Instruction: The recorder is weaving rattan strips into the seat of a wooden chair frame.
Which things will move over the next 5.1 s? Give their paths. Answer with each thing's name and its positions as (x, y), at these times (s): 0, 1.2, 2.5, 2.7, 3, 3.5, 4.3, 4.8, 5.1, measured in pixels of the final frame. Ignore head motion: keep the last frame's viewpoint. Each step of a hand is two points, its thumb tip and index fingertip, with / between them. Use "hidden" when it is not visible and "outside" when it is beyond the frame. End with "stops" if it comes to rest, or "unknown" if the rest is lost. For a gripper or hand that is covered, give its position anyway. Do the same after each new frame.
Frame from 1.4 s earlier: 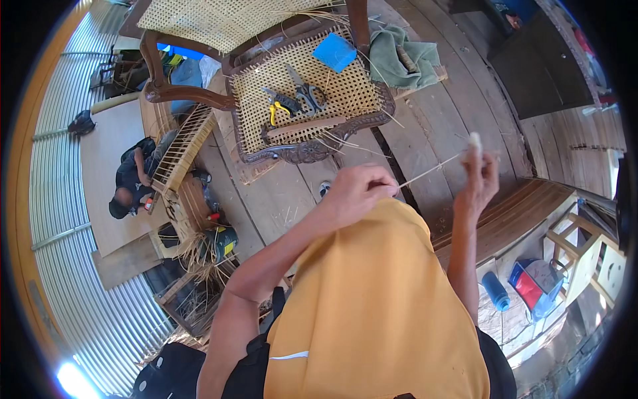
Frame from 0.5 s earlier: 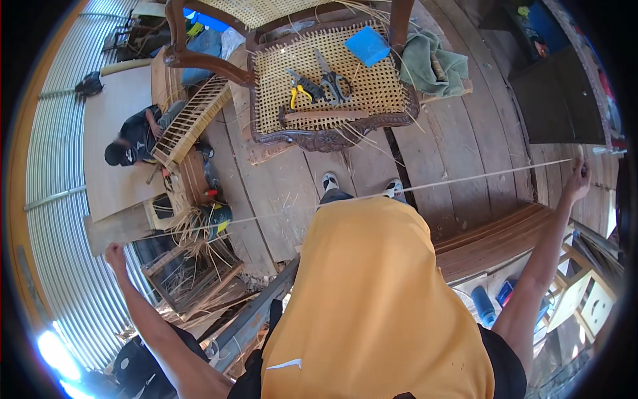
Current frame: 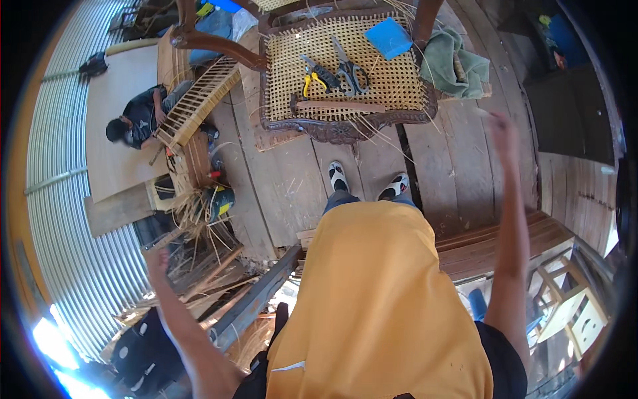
long thin rattan strip: hidden (280, 163) (290, 131) (298, 131) (305, 134) (247, 143) (242, 124) (239, 111) (249, 113)
small white cloth wad: (481, 113) (410, 81) stops
left hand: (160, 247)/(160, 249) (268, 159)/(270, 157) (188, 124)/(184, 120) (181, 121)/(177, 116) (177, 104)/(173, 100) (152, 102)/(152, 100) (135, 99)/(136, 91) (218, 119)/(220, 119) (197, 117)/(198, 118)
right hand: (490, 119)/(490, 114) (288, 166)/(292, 164) (444, 165)/(447, 171) (473, 180)/(478, 187) (510, 238)/(512, 239) (500, 303)/(502, 307) (264, 151)/(265, 140) (291, 105)/(293, 100) (332, 111)/(328, 103)

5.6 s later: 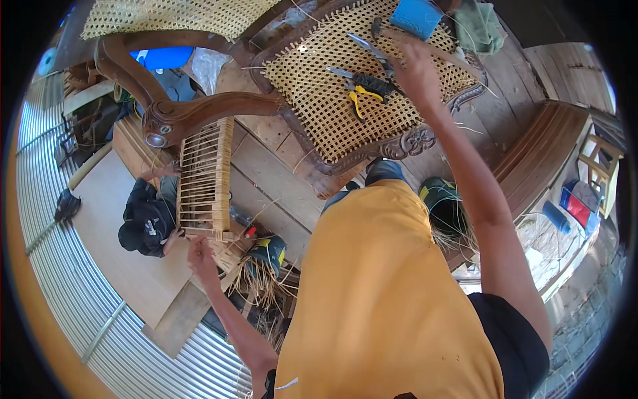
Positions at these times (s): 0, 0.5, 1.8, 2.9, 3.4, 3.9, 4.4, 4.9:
long thin rattan strip: (267, 206) (269, 211) (237, 97) hidden hidden (286, 95) stops
yellow-handled cutting pliers: (361, 95) (362, 88) (377, 32) stops
black-handled knife: (365, 82) (365, 82) (360, 107) (323, 131) (311, 131) (303, 105) stops
left hand: (206, 240)/(207, 238) (208, 243)/(208, 242) (224, 105)/(225, 99) (278, 89)/(279, 87) (283, 92)/(280, 90) stops
right hand: (392, 58)/(396, 43) (355, 104)/(357, 91) (357, 113)/(365, 100) (317, 129)/(324, 128) (311, 129)/(314, 130) (308, 113)/(310, 111) (311, 104)/(315, 104) (309, 103)/(313, 103)

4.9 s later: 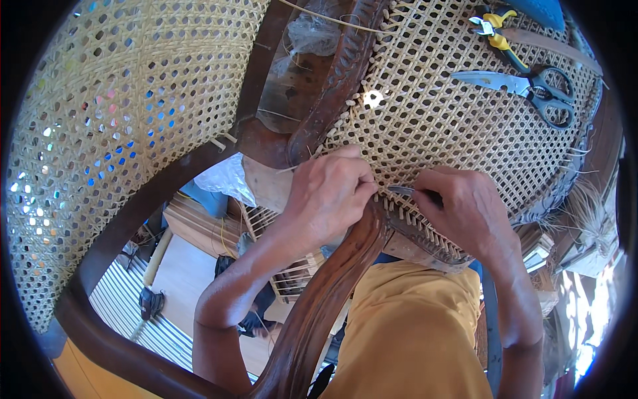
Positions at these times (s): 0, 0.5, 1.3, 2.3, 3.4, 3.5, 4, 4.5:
black-handled knife: (416, 194) (412, 194) (415, 259) (415, 263) (397, 201) (395, 199) (400, 197) (404, 194)
left hand: (370, 185)/(362, 182) (376, 185)/(366, 181) (377, 185)/(370, 179) (379, 181)/(368, 174) (366, 181)/(364, 175) (365, 183)/(367, 177) (362, 173)/(357, 172) (364, 172)/(357, 170)
right hand: (421, 197)/(427, 193) (422, 196)/(429, 195) (411, 218)/(416, 216) (408, 216)/(412, 213) (408, 202)/(415, 200) (404, 200)/(415, 200) (397, 188)/(416, 190) (415, 198)/(423, 198)

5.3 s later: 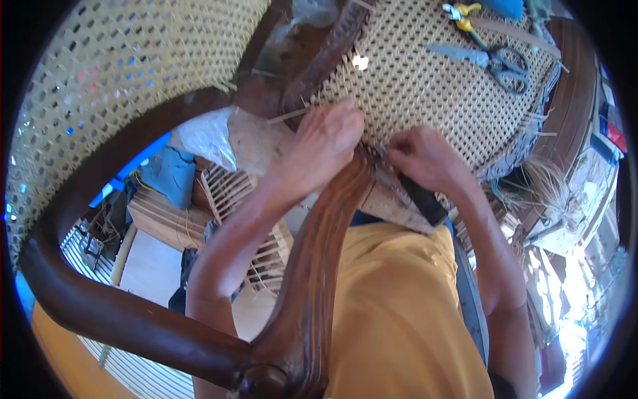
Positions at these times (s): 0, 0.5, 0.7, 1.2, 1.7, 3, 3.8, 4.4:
long thin rattan strip: hidden hidden hidden (362, 141) (352, 144) (370, 138) (356, 140) (347, 141)
black-handled knife: (413, 189) (403, 148) (399, 145) (396, 128) (420, 134) (380, 142) (393, 137) (403, 133)
left hand: (345, 137)/(354, 124) (345, 146)/(357, 126) (354, 137)/(354, 128) (351, 137)/(345, 134) (361, 136)/(354, 126) (360, 129)/(349, 125) (363, 140)/(358, 131) (333, 145)/(325, 145)
right hand: (391, 153)/(396, 154) (386, 152)/(392, 155) (379, 150)/(385, 153) (387, 146)/(394, 147) (409, 146)/(416, 147) (399, 152)/(400, 152) (412, 144)/(432, 151) (403, 143)/(411, 135)

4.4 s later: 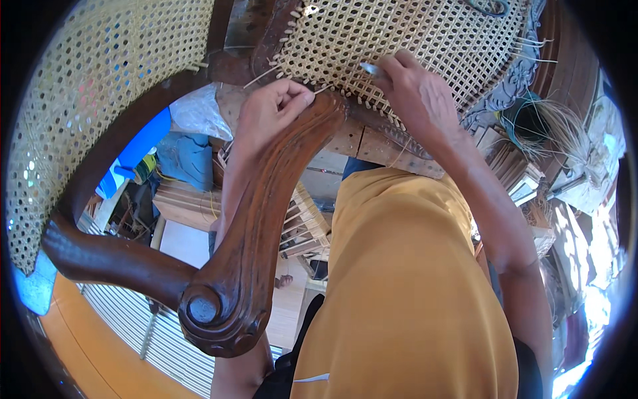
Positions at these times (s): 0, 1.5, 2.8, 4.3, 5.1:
long thin rattan strip: (322, 90) (283, 115) (313, 94) (312, 58) (281, 91)
black-handled knife: (377, 72) (387, 67) hidden hidden (369, 46)
left hand: (307, 96)/(303, 97) (244, 137)/(244, 143) (295, 100)/(285, 98) (317, 93)/(312, 73) (316, 97)/(316, 78)
right hand: (378, 81)/(387, 72) (389, 70)/(393, 57) (566, 78)/(567, 79) (347, 76)/(345, 79) (369, 50)/(371, 40)

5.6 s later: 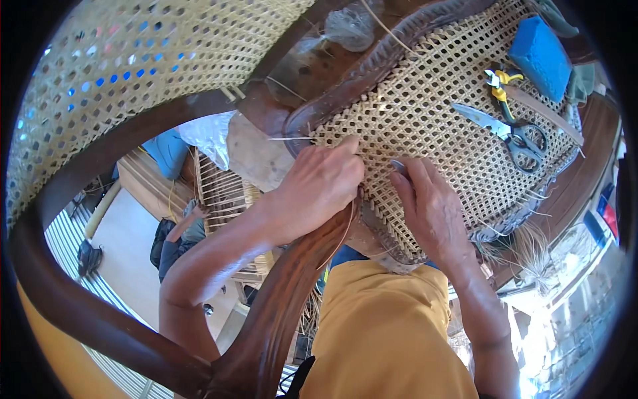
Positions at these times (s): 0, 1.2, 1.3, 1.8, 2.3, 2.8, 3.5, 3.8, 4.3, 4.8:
long thin rattan strip: (347, 227) (291, 210) (294, 206) (290, 206) (290, 206) (290, 206) (290, 206) (290, 206) (290, 206) (291, 200)
yellow-handled cutting pliers: (500, 85) (508, 118) (482, 146) (413, 198) (386, 173) (380, 170) (382, 158) (423, 221) (425, 108) (423, 115)
black-handled knife: (401, 168) (437, 197) stops
left hand: (349, 189)/(349, 175) (301, 211)/(314, 194) (304, 217)/(315, 201) (405, 241)/(420, 230) (393, 223)/(395, 218) (380, 217)/(383, 214) (379, 217)/(381, 212) (392, 220)/(396, 204) (349, 251)/(358, 234) (292, 199)/(301, 182)
right hand: (398, 178)/(403, 164) (504, 108)/(499, 89) (476, 135)/(465, 114) (401, 222)/(390, 216) (394, 194)/(410, 172) (392, 188)/(402, 158) (398, 173)/(392, 159) (429, 237)/(425, 214) (426, 106)/(420, 83) (340, 196)/(332, 186)

